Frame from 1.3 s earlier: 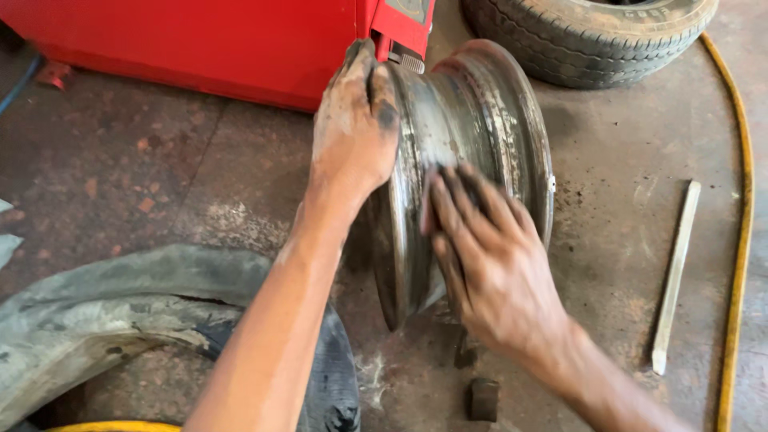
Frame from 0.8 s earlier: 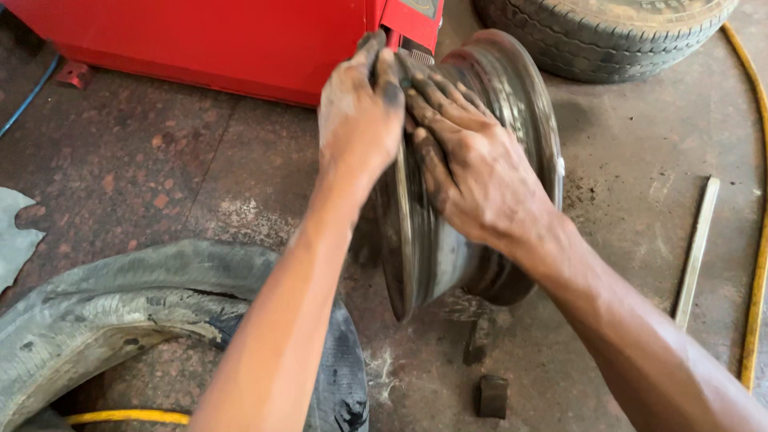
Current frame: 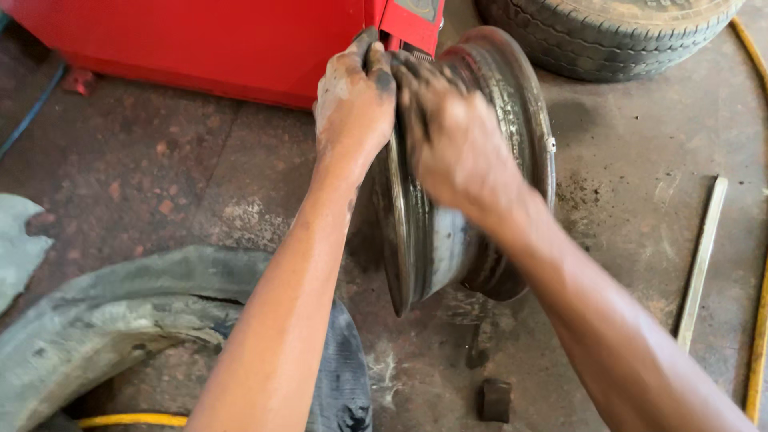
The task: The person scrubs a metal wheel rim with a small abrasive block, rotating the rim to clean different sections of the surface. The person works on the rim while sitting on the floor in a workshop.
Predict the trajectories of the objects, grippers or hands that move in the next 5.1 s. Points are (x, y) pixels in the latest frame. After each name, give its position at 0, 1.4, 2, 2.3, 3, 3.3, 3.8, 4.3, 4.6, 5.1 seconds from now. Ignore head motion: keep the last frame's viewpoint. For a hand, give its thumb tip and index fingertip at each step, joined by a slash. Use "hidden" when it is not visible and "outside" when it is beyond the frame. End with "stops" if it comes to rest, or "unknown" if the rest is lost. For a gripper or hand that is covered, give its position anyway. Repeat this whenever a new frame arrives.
metal wheel rim: (466, 168) (462, 172) (449, 169) (452, 177) (450, 163) (449, 159) (451, 166) (448, 175) (454, 166) (429, 144)
reddish-brown abrasive block: hidden (456, 228) (494, 237) (580, 209) (515, 168) (490, 153) (491, 178) (492, 202) (493, 217) hidden
left hand: (377, 49)/(369, 36) (386, 66)/(367, 50) (473, 185)/(469, 138) (513, 185)/(510, 124) (420, 88)/(355, 43) (420, 84)/(354, 39) (416, 81)/(361, 40) (390, 72)/(377, 48) (391, 77)/(366, 48) (403, 221)/(366, 170)
right hand: (423, 160)/(422, 115) (433, 256)/(467, 183) (511, 264)/(499, 230) (613, 219)/(597, 196) (492, 128)/(508, 123) (487, 171)/(494, 132) (488, 120)/(492, 90) (491, 102)/(483, 84) (492, 232)/(499, 196) (465, 65)/(464, 38)

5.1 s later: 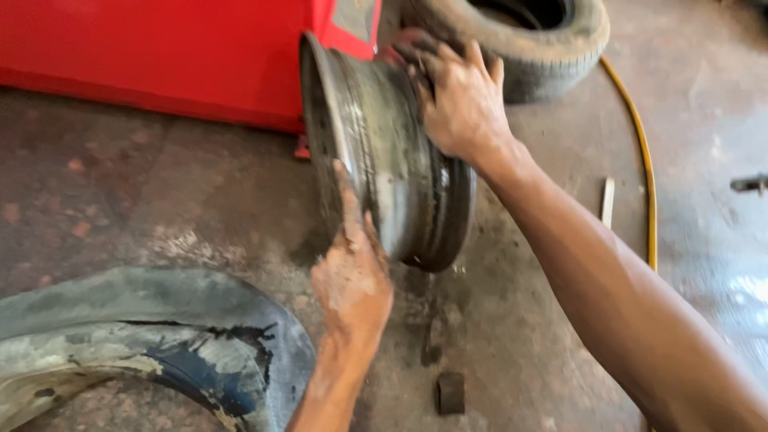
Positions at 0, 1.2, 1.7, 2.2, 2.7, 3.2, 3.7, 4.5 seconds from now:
metal wheel rim: (390, 150) (417, 201) (410, 199) (413, 193) (414, 194) (416, 196) (420, 192) (414, 182)
reddish-brown abrasive block: hidden hidden hidden (420, 118) (435, 156) hidden hidden (466, 233)
left hand: (368, 223)/(332, 175) (347, 94)/(326, 81) (346, 95)/(326, 87) (340, 84)/(321, 79) (339, 82)/(327, 80) (339, 76)/(322, 76) (338, 90)/(322, 73) (334, 78)/(322, 72)
right hand: (416, 82)/(413, 59) (415, 132)/(409, 101) (422, 167)/(419, 127) (426, 145)/(419, 113) (448, 197)/(432, 157) (441, 166)/(436, 135) (428, 99)/(432, 89) (451, 275)/(469, 220)

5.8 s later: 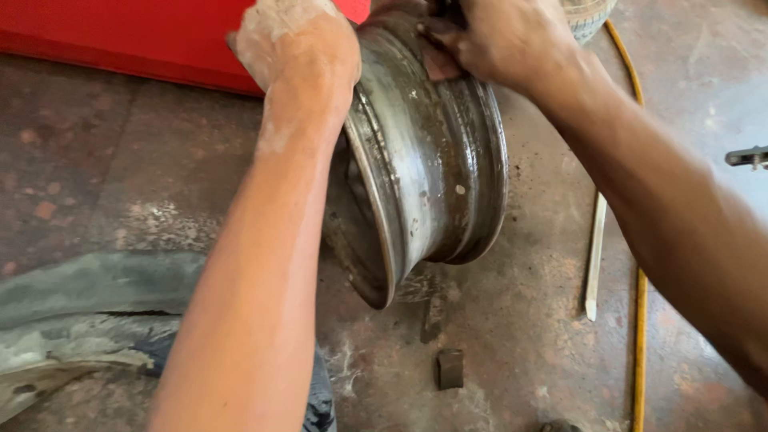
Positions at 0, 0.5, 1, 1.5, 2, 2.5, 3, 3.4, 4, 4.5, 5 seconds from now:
metal wheel rim: (415, 150) (414, 139) (410, 135) (404, 145) (396, 139) (387, 127) (398, 155) (405, 158) stops
reddish-brown abrasive block: (442, 60) (500, 176) (456, 205) (439, 170) (423, 129) (440, 178) (444, 191) (418, 115) (431, 113) (434, 154) (429, 124)
left hand: outside/(310, 18) (352, 58)/(310, 21) (334, 53)/(322, 29) (339, 43)/(333, 32) (341, 43)/(335, 35) (387, 174)/(323, 134) (362, 140)/(297, 93) (321, 45)/(276, 27) (316, 41)/(290, 36) (314, 38)/(285, 28) (319, 48)/(268, 20)
right hand: (448, 41)/(457, 22) (502, 157)/(514, 156) (451, 177)/(482, 171) (441, 135)/(468, 120) (444, 117)/(466, 104) (444, 152)/(471, 143) (443, 159)/(470, 154) (432, 99)/(440, 65) (405, 88)/(421, 70) (429, 130)/(440, 105) (438, 137)/(426, 100)

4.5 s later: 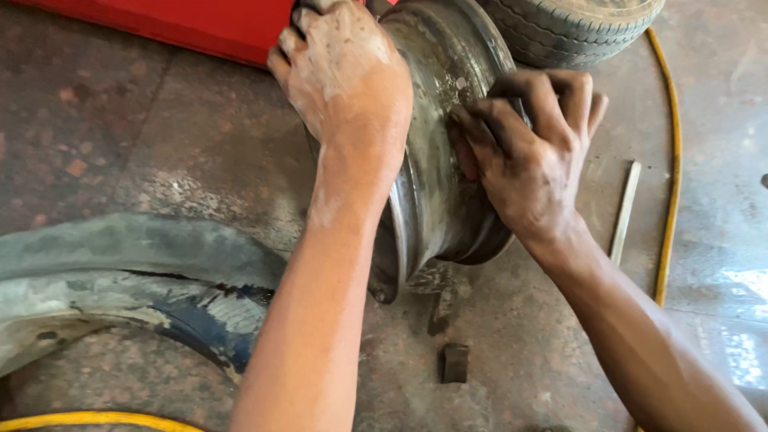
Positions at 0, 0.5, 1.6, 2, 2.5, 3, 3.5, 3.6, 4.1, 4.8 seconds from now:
reddish-brown abrasive block: (464, 150) (464, 119) (461, 114) (439, 75) (465, 120) (444, 65) (461, 119) (435, 74) (460, 134) (480, 83)
left hand: (355, 17)/(326, 4) (359, 28)/outside (350, 24)/(318, 3) (349, 27)/outside (348, 27)/outside (351, 29)/(315, 2) (350, 24)/outside (349, 23)/(327, 4) (355, 13)/(338, 2) (350, 21)/(329, 7)
right hand: (462, 126)/(477, 101) (472, 133)/(464, 94) (462, 124)/(457, 78) (458, 103)/(452, 65) (473, 126)/(454, 88) (457, 90)/(451, 54) (474, 132)/(451, 89) (470, 108)/(445, 60) (483, 133)/(454, 95) (479, 111)/(477, 75)

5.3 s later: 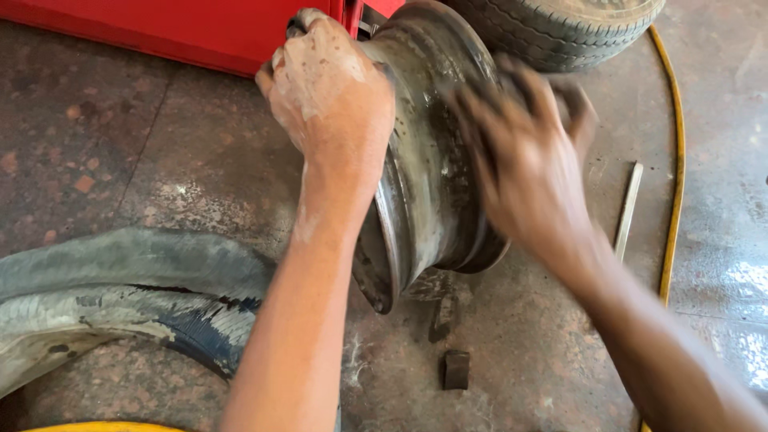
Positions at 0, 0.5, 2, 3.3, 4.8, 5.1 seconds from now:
reddish-brown abrasive block: (458, 106) (431, 121) (494, 156) (437, 51) (457, 77) (441, 50)
left hand: (340, 41)/(306, 12) (343, 36)/(325, 29) (363, 35)/(307, 0) (349, 40)/(339, 24) (353, 40)/(320, 10) (351, 39)/(332, 15)
right hand: (460, 120)/(458, 81) (447, 121)/(433, 93) (479, 146)/(504, 136) (444, 89)/(446, 59) (450, 106)/(451, 70) (438, 87)/(439, 57)

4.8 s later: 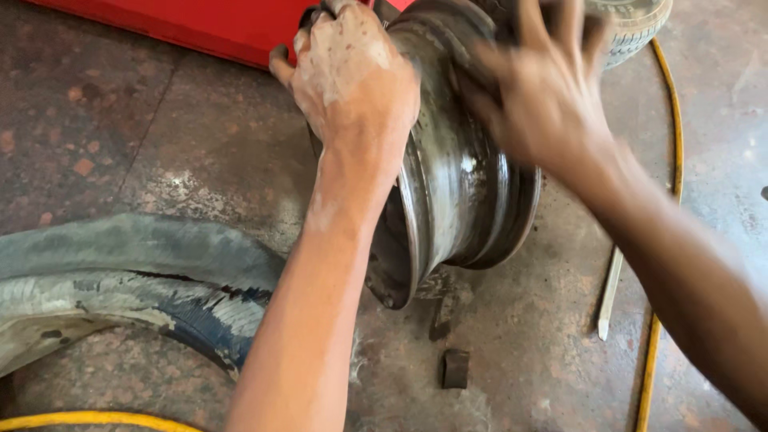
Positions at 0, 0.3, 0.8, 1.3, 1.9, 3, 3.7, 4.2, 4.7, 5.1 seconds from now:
metal wheel rim: (442, 146) (444, 150) (438, 145) (442, 150) (436, 156) (440, 151) (436, 143) (449, 158) (449, 137) (449, 133)
reddish-brown abrasive block: (474, 72) (459, 45) (487, 119) (475, 124) (458, 63) (476, 77) (486, 161) (567, 224) (527, 173) (513, 73)
left hand: (372, 34)/(340, 3) (370, 33)/(351, 8) (367, 22)/outside (374, 40)/(341, 4) (365, 36)/(347, 14) (363, 45)/(348, 22) (365, 42)/(348, 22) (473, 183)/(492, 121) (414, 57)/outside (391, 54)/outside
right hand: (466, 101)/(468, 65) (454, 82)/(456, 52) (496, 124)/(498, 101) (480, 142)/(478, 97) (481, 106)/(480, 79) (485, 108)/(480, 73) (496, 181)/(485, 148) (573, 253)/(581, 200) (520, 172)/(536, 153) (508, 109)/(521, 75)

